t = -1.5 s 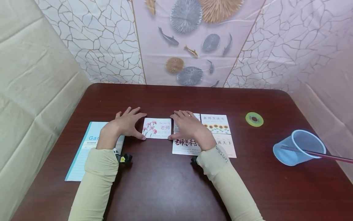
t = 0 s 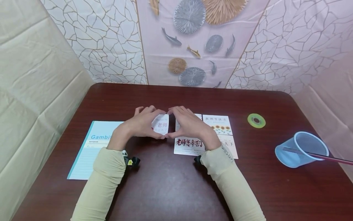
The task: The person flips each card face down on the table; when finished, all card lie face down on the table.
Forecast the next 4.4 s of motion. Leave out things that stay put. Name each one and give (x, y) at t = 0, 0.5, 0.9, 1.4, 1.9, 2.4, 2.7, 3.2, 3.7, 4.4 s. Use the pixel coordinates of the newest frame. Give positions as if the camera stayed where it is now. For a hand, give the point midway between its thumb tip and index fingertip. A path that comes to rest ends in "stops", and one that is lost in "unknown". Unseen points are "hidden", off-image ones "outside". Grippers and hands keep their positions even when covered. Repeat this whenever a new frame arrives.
pink flower greeting card: (158, 125) (158, 123) (164, 117) (159, 120) (155, 127) (152, 125) stops
left hand: (168, 125) (169, 122) (165, 110) (154, 118) (153, 126) (156, 124) (177, 130) (185, 140) stops
right hand: (171, 124) (171, 121) (172, 123) (177, 123) (176, 127) (178, 125) (190, 127) (202, 140) stops

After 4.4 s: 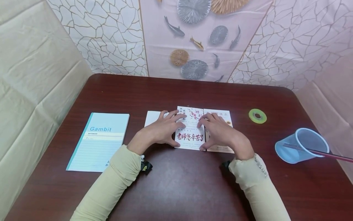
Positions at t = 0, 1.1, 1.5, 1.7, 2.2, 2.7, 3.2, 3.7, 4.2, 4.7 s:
red calligraphy greeting card: (190, 138) (190, 139) (191, 137) (191, 137) (191, 137) (190, 137) (191, 138) (190, 132) (188, 130) (191, 118)
left hand: (186, 136) (188, 138) (186, 136) (185, 137) (185, 138) (187, 133) (190, 139) (190, 133) (198, 129) (197, 113)
right hand: (202, 138) (204, 139) (202, 136) (202, 135) (202, 134) (202, 137) (203, 137) (203, 134) (203, 127) (197, 129)

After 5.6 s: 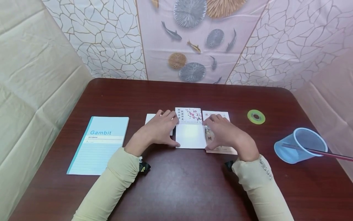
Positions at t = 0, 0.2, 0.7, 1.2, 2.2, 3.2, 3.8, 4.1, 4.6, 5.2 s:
red plum blossom greeting card: (189, 116) (189, 116) (189, 116) (189, 116) (191, 113) (191, 109) (191, 108) (196, 99) (199, 106) (195, 116)
left hand: (181, 134) (180, 136) (181, 134) (182, 113) (185, 113) (191, 111) (196, 109) (197, 100) (188, 105) (183, 115)
right hand: (207, 136) (207, 137) (206, 134) (203, 113) (202, 116) (201, 112) (198, 110) (200, 111) (204, 112) (203, 118)

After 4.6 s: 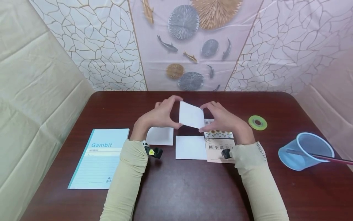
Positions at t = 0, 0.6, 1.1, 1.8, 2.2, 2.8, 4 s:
red plum blossom greeting card: (191, 115) (189, 124) (199, 126) stops
sunflower greeting card: (216, 132) (216, 132) (216, 132) (232, 128) (235, 127) (227, 122) (223, 113)
left hand: (186, 113) (181, 123) (183, 120) (216, 123) (218, 126) (217, 122) (225, 111)
right hand: (202, 120) (201, 125) (209, 121) (227, 127) (228, 126) (225, 123) (222, 119)

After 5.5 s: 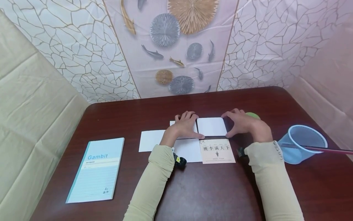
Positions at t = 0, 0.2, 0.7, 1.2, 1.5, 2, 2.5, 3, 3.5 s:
beige greeting card: (217, 151) (217, 151) (217, 151) (217, 151) (217, 151) (220, 149) (223, 146) (218, 132) (215, 126)
left hand: (205, 126) (205, 126) (204, 125) (208, 127) (213, 127) (221, 146) (219, 145) (219, 133) (224, 126)
right hand: (226, 126) (226, 126) (226, 123) (226, 147) (227, 147) (229, 147) (230, 143) (226, 132) (225, 129)

